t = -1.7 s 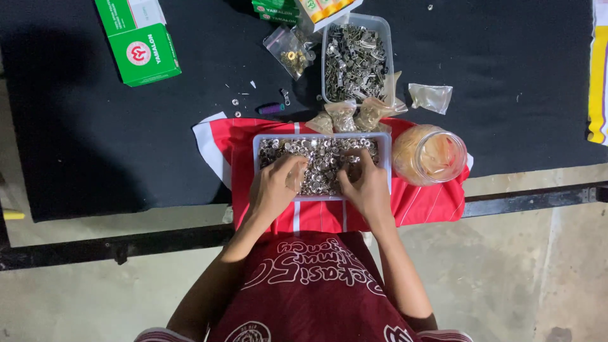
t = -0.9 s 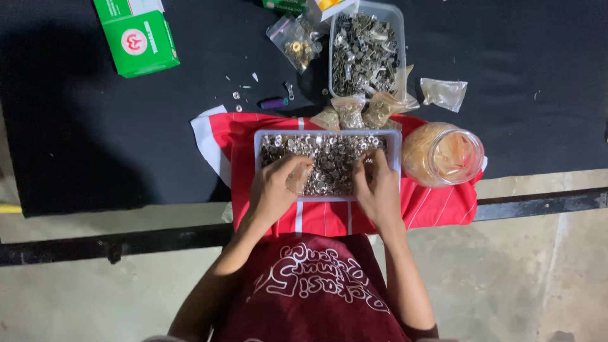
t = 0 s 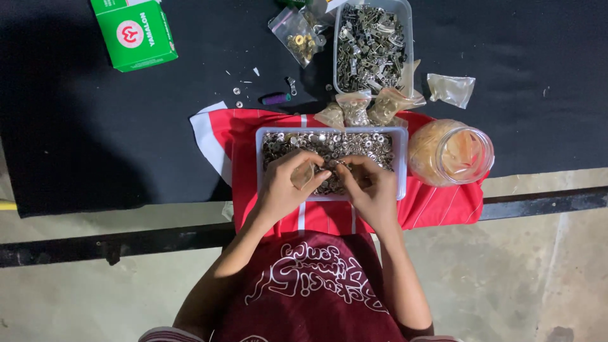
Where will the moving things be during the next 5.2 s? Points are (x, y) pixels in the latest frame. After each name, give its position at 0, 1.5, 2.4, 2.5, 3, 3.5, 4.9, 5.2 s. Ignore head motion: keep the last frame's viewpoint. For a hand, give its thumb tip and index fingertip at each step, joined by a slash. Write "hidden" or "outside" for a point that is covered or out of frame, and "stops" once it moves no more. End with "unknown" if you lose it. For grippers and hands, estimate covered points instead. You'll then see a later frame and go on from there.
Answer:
small clear plastic bag: (303, 175) (320, 166) (295, 166) (292, 168) (306, 165) (304, 165) (301, 162) (311, 173)
left hand: (325, 176)/(321, 164) (335, 165)/(333, 162) (304, 169)/(300, 159) (296, 177)/(291, 161) (306, 174)/(309, 158) (314, 168)/(313, 155) (314, 167)/(310, 143) (314, 180)/(321, 159)
right hand: (338, 170)/(338, 164) (381, 164)/(362, 148) (338, 168)/(327, 150) (362, 171)/(350, 153) (316, 181)/(337, 164) (336, 172)/(341, 146) (331, 171)/(340, 150) (333, 167)/(337, 156)

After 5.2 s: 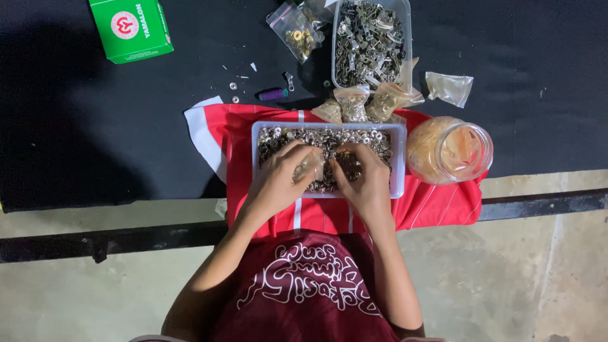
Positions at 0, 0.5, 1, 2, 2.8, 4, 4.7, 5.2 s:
small clear plastic bag: (309, 167) (309, 174) (308, 175) (300, 163) (295, 161) (304, 176) stops
left hand: (312, 175)/(320, 154) (314, 179)/(324, 161) (308, 176)/(315, 170) (321, 170)/(308, 134) (313, 161)/(301, 150) (318, 176)/(322, 161) (318, 176)/(320, 164) (318, 181)/(323, 168)
right hand: (331, 161)/(336, 150) (334, 171)/(336, 165) (334, 170)/(333, 163) (318, 184)/(318, 173) (328, 169)/(335, 155) (320, 176)/(323, 164) stops

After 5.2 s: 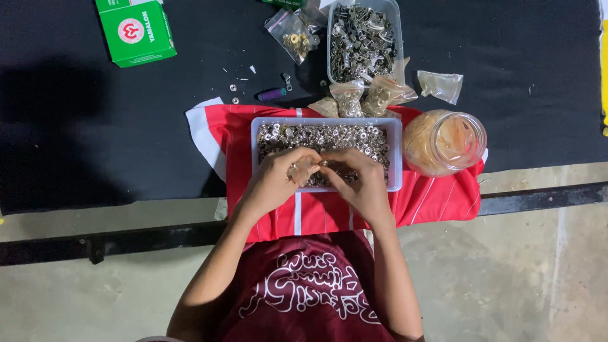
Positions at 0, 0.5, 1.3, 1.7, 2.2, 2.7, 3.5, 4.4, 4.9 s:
small clear plastic bag: (302, 170) (301, 166) (301, 166) (298, 166) (300, 157) (303, 163) (298, 164) stops
left hand: (315, 173)/(320, 160) (314, 167)/(321, 155) (315, 168)/(319, 150) (310, 169)/(308, 159) (312, 154)/(312, 141) (312, 163)/(317, 148) (311, 158)/(313, 151) (313, 159)/(309, 149) (298, 173)/(304, 159)
right hand: (320, 170)/(321, 158) (320, 166)/(323, 157) (327, 160)/(327, 157) (322, 165)/(318, 156) (320, 152)/(320, 143) (324, 156)/(323, 145) (320, 160)/(315, 153) (325, 153)/(321, 145) (302, 174)/(304, 161)

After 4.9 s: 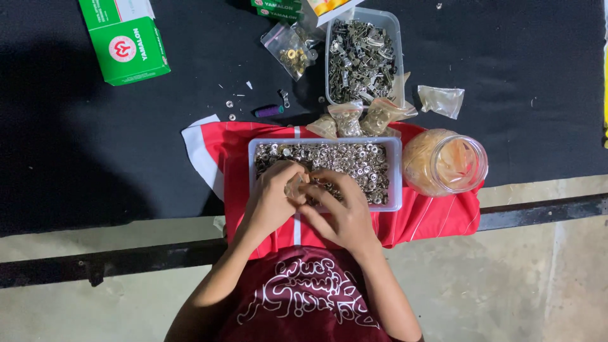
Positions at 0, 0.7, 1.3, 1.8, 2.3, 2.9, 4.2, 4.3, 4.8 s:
small clear plastic bag: (296, 188) (298, 170) (290, 172) (303, 181) (304, 180) (299, 188) (294, 183) (292, 179) (296, 184)
left hand: (298, 196)/(304, 183) (309, 174)/(300, 164) (303, 179)/(297, 161) (299, 185)/(316, 161) (299, 184)/(317, 155) (313, 184)/(317, 170) (293, 189)/(301, 170) (292, 187)/(300, 168) (292, 190)/(305, 179)
right hand: (301, 204)/(304, 190) (324, 164)/(327, 153) (330, 171)/(333, 161) (329, 171)/(329, 167) (325, 170)/(319, 155) (319, 184)/(317, 180) (357, 178)/(335, 177) (347, 180)/(329, 175) (322, 169)/(323, 160)

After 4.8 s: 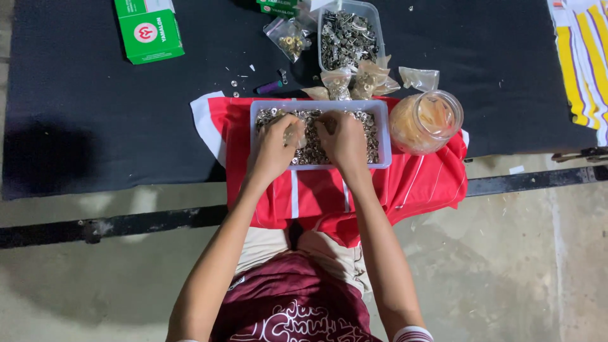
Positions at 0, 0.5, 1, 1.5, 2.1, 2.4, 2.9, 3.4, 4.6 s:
left hand: (290, 141)/(301, 127) (296, 137)/(304, 126) (296, 136)/(306, 117) (296, 139)/(303, 125) (297, 136)/(304, 122) (303, 131)/(303, 124) (308, 133)/(305, 125) (303, 135)/(304, 121) (302, 124)/(304, 123)
right hand: (317, 125)/(318, 119) (338, 131)/(333, 130) (343, 123)/(323, 120) (325, 125)/(312, 116) (335, 120)/(328, 121) (357, 111)/(349, 109) (326, 141)/(320, 129) (344, 111)/(334, 115) (306, 132)/(304, 119)

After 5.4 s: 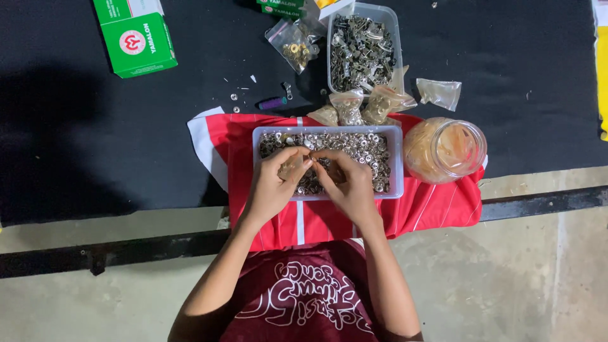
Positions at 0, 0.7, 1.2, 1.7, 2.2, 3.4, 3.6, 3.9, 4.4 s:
small clear plastic bag: (292, 167) (294, 168) (296, 168) (293, 167) (296, 172) (310, 167) (309, 168) (308, 164) (303, 164)
left hand: (314, 163)/(311, 154) (310, 162)/(313, 158) (308, 164)/(312, 156) (304, 164)/(311, 138) (319, 172)/(307, 175) (330, 173)/(316, 153) (327, 170)/(314, 159) (325, 177)/(311, 150) (320, 164)/(308, 157)
right hand: (317, 167)/(313, 156) (313, 169)/(313, 158) (318, 169)/(314, 165) (309, 171)/(306, 158) (327, 162)/(322, 157) (353, 167)/(335, 145) (349, 160)/(330, 136) (338, 145)/(324, 130) (320, 164)/(309, 132)

